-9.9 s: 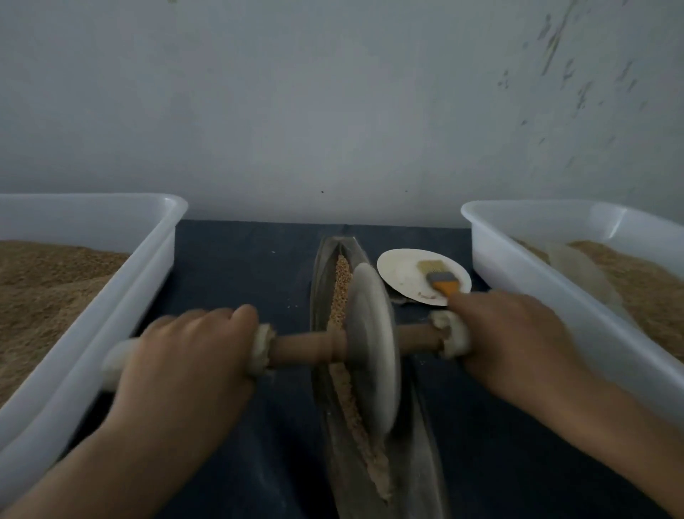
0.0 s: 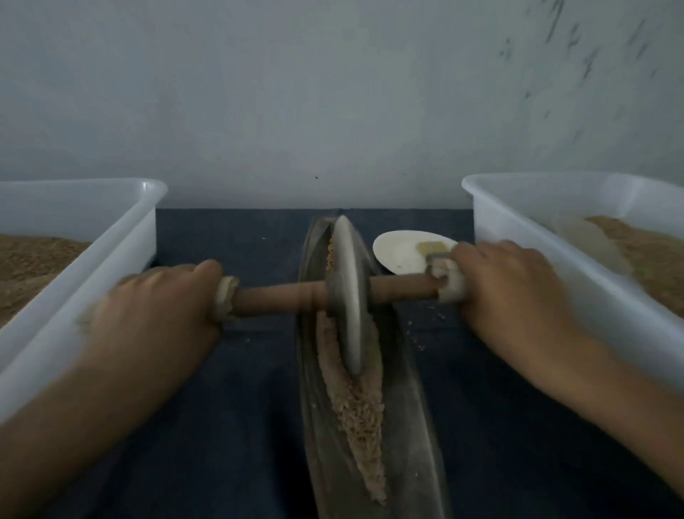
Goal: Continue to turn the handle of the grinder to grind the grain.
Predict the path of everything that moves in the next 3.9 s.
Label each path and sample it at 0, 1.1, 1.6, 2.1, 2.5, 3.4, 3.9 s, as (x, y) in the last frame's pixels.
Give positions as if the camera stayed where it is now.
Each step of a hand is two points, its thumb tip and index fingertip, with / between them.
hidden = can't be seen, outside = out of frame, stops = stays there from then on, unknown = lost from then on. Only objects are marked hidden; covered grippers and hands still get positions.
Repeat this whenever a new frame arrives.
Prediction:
metal grinding wheel with wooden axle handle: (349, 293) (349, 282) (356, 305) (364, 311) (339, 256) (341, 239) (358, 329)
left hand: (205, 306)/(201, 305) (214, 297)/(208, 299) (201, 314)/(195, 322) (214, 312)/(199, 312) (232, 269)/(229, 262) (242, 248)/(241, 238) (230, 337)/(216, 335)
right hand: (481, 299)/(466, 282) (458, 277)/(454, 269) (464, 300)/(456, 294) (459, 309)/(448, 300) (446, 247)/(438, 240) (442, 228)/(431, 224) (488, 330)/(478, 306)

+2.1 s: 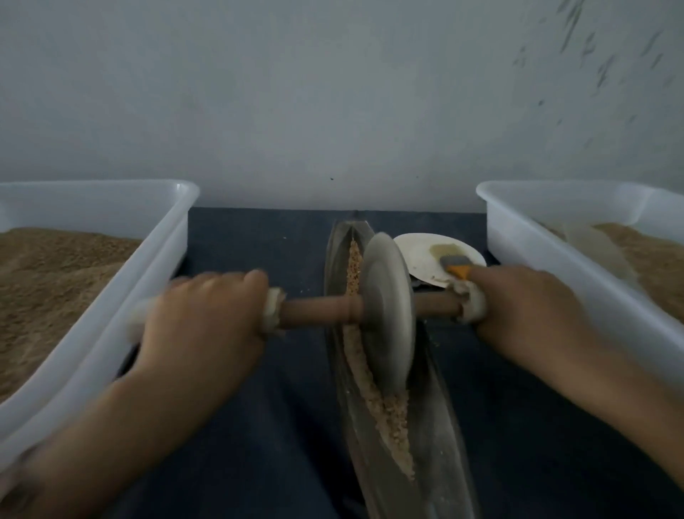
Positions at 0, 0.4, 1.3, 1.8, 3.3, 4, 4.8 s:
metal grinding wheel with wooden axle handle: (386, 308) (361, 257) (363, 241) (381, 324) (365, 275) (394, 340) (364, 271)
left hand: (250, 306)/(240, 305) (262, 266)/(261, 260) (270, 247)/(270, 238) (266, 328)/(255, 326) (285, 280)/(274, 277) (272, 357)/(250, 350) (278, 277)/(272, 282)
right hand: (473, 310)/(463, 301) (461, 251)/(454, 244) (457, 232)/(447, 229) (500, 330)/(492, 307) (470, 279)/(462, 262) (511, 338)/(503, 319) (482, 270)/(474, 259)

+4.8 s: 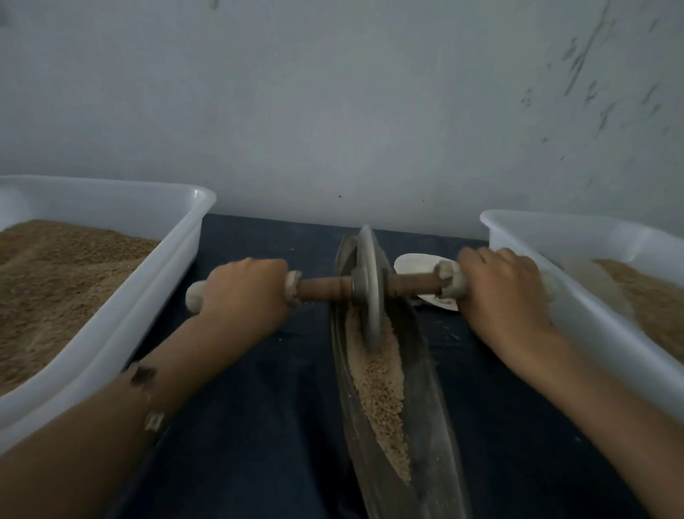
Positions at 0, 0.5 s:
metal grinding wheel with wooden axle handle: (370, 286) (399, 355)
left hand: (286, 285)/(280, 289) (285, 334)/(278, 323)
right hand: (483, 293)/(475, 282) (495, 395)/(491, 357)

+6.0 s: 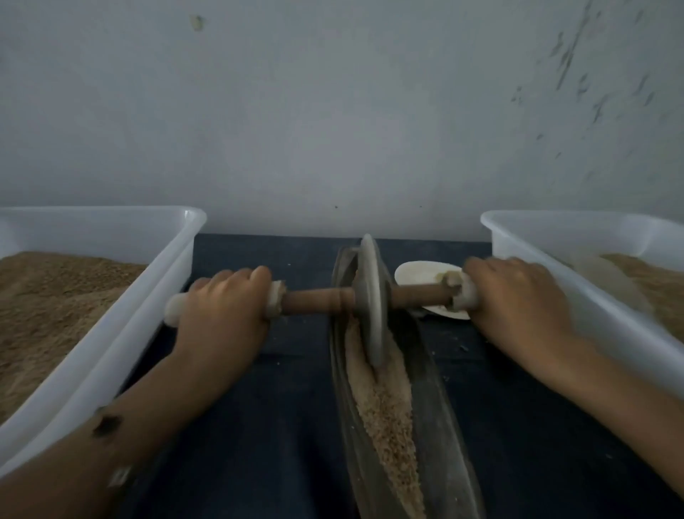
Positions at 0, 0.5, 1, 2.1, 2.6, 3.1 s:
metal grinding wheel with wooden axle handle: (371, 300) (376, 324) (392, 334) (390, 323) (377, 314) (382, 341)
left hand: (261, 302)/(260, 301) (248, 327)/(244, 332) (259, 321)/(251, 323) (266, 308)/(261, 303) (269, 315)/(272, 317) (302, 336)/(290, 340)
right hand: (485, 309)/(478, 293) (506, 340)/(492, 320) (489, 346)/(481, 329) (488, 337)/(481, 323) (489, 308)/(485, 302) (453, 355)/(451, 335)

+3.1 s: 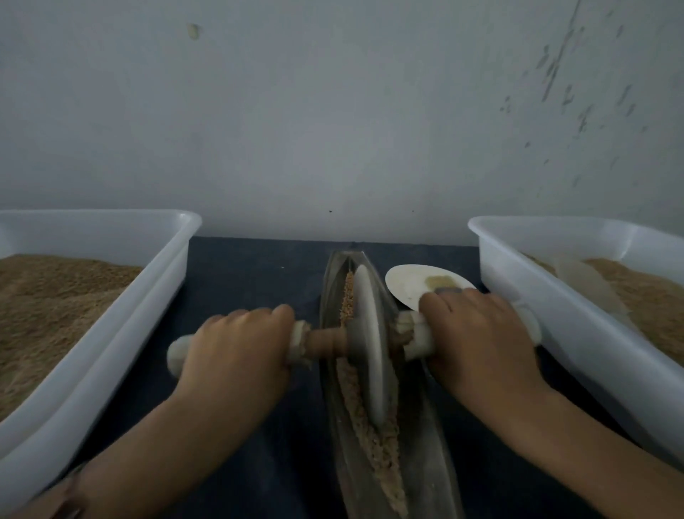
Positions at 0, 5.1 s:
metal grinding wheel with wooden axle handle: (370, 341) (398, 372)
left hand: (294, 336)/(281, 339) (254, 342)/(259, 331)
right hand: (438, 355)/(435, 335) (474, 369)/(486, 361)

